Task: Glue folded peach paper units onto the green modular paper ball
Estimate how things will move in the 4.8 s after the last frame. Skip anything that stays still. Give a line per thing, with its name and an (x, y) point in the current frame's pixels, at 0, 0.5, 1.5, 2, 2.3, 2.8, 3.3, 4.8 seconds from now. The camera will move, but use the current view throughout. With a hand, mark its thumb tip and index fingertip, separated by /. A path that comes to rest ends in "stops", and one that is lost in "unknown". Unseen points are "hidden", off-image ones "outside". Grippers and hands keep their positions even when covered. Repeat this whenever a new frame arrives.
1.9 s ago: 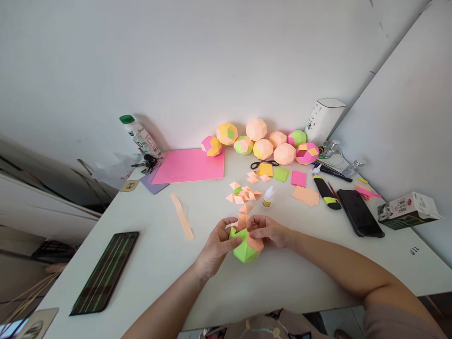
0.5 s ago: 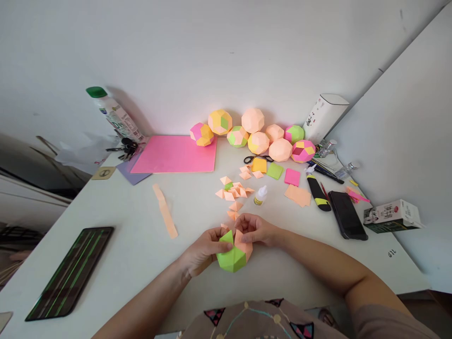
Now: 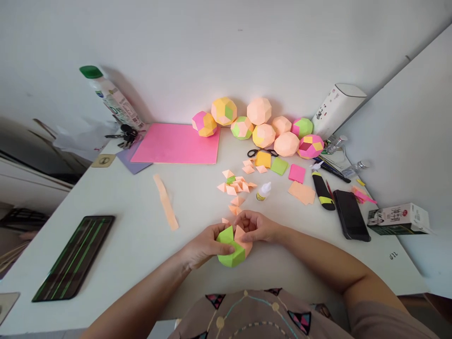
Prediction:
small white glue bottle: (263, 192) (263, 192) (263, 192) (263, 192) (263, 192) (263, 192) (263, 191) (256, 225)
left hand: (236, 251)/(240, 237) (235, 250)/(237, 237) (233, 247)/(225, 238) (234, 248)/(227, 238) (233, 231)/(233, 234) (228, 225)/(229, 231) (228, 226)/(228, 233) (228, 230)/(229, 234)
right hand: (243, 241)/(236, 226) (243, 244)/(235, 228) (241, 244)/(235, 229) (241, 250)/(234, 228) (243, 240)/(232, 221) (253, 230)/(251, 221) (260, 197)/(259, 186) (267, 225)/(253, 224)

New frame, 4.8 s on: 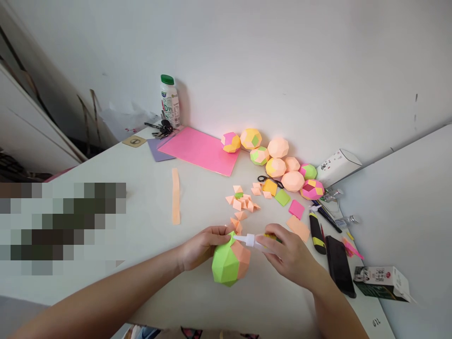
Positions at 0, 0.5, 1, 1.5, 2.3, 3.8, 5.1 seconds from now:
green and peach modular paper ball: (230, 261) (230, 264) (231, 263) (230, 269) (228, 273) stops
small white glue bottle: (260, 241) (259, 241) (276, 236) (274, 246) (266, 253) (265, 257) (267, 251)
left hand: (233, 238)/(232, 244) (234, 241)/(230, 245) (234, 240)/(231, 247) (239, 249)/(233, 255) stops
right hand: (269, 245)/(257, 240) (271, 243)/(257, 241) (277, 242)/(277, 230) (271, 263)/(275, 236) (262, 272)/(259, 240) (262, 282)/(258, 244) (263, 273)/(261, 238)

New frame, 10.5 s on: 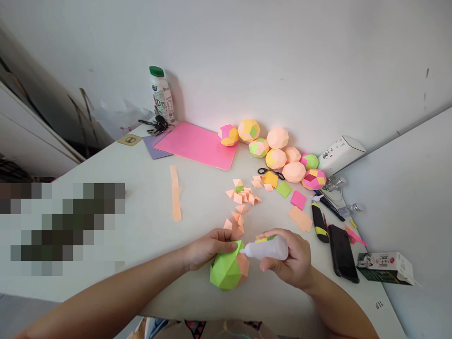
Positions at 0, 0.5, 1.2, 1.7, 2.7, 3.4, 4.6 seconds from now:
small white glue bottle: (268, 249) (270, 243) (269, 246) (268, 246) (271, 245) (275, 248) (277, 246)
right hand: (261, 269)/(264, 239) (263, 263)/(266, 235) (261, 268)/(264, 237) (262, 266)/(264, 237) (267, 262)/(268, 234) (269, 264)/(270, 234) (275, 259)/(276, 231)

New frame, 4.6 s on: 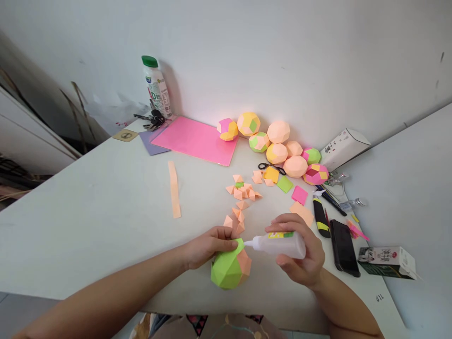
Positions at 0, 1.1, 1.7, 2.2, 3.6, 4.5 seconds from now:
small white glue bottle: (279, 244) (275, 243) (273, 240) (275, 240) (273, 243) (266, 242)
right hand: (277, 257)/(278, 229) (272, 258)/(273, 229) (270, 256)/(272, 228) (271, 257)/(273, 229) (267, 258)/(267, 233) (260, 249)/(263, 230)

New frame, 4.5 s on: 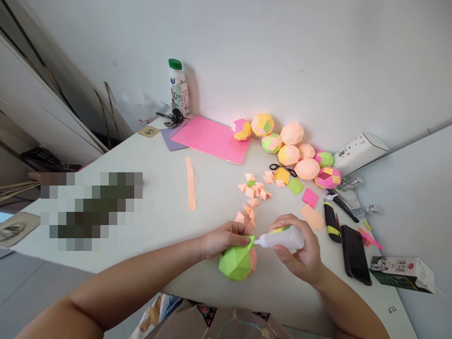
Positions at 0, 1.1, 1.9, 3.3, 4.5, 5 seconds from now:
green and peach modular paper ball: (237, 259) (240, 256) (239, 257) (240, 257) (249, 249) (248, 255)
small white glue bottle: (282, 238) (290, 234) (289, 237) (293, 234) (287, 204) (289, 206)
right hand: (275, 245)/(279, 227) (284, 245)/(289, 227) (281, 254)/(286, 229) (286, 244)/(290, 227) (283, 208)/(291, 212) (269, 226)/(267, 228)

